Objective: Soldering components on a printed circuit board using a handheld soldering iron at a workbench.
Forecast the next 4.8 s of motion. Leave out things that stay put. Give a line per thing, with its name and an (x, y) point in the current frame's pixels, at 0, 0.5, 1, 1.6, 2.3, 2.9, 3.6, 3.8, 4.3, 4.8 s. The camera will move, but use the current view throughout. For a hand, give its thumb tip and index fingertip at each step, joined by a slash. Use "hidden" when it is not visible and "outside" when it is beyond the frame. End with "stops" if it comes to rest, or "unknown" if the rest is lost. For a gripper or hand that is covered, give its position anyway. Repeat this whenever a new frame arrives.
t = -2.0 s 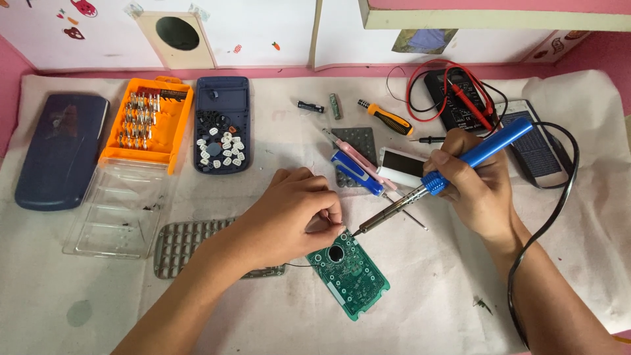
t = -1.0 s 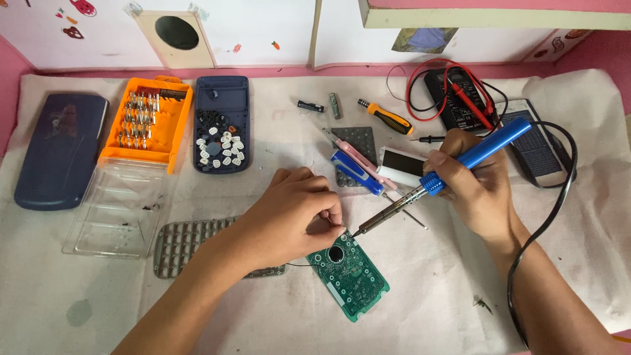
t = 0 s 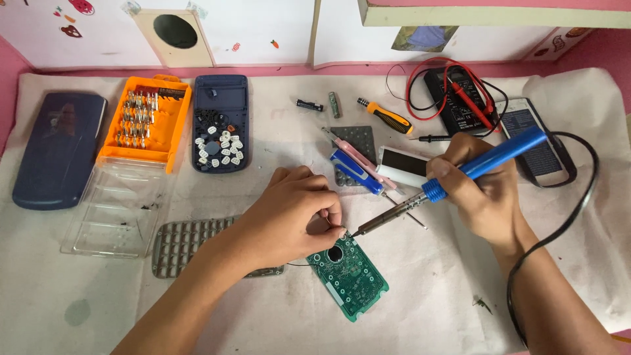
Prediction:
blue soldering iron: (435, 189) (430, 180) (431, 181) (454, 205) (451, 208) stops
right hand: (437, 162)/(450, 182) (428, 151)/(440, 173) (431, 149)/(448, 183) (460, 189)/(457, 205) (458, 191)/(451, 205) stops

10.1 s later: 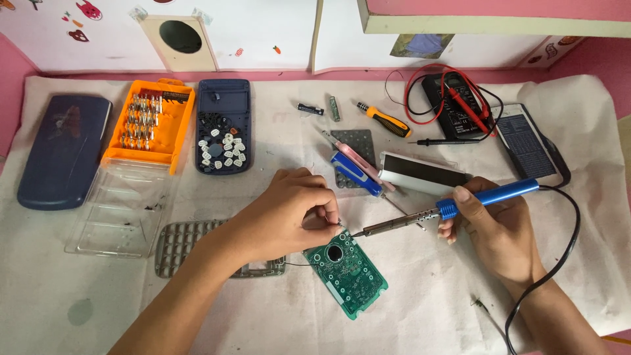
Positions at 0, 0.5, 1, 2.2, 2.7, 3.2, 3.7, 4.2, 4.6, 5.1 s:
left hand: (339, 233)/(328, 232) (347, 230)/(355, 220) (340, 246)/(347, 218) stops

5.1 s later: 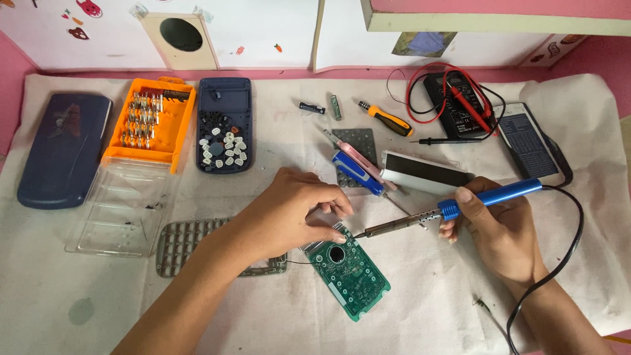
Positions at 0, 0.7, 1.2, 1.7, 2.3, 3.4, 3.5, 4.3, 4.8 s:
left hand: (343, 247)/(347, 219) (343, 246)/(348, 218) (343, 233)/(352, 227) (335, 236)/(343, 229) stops

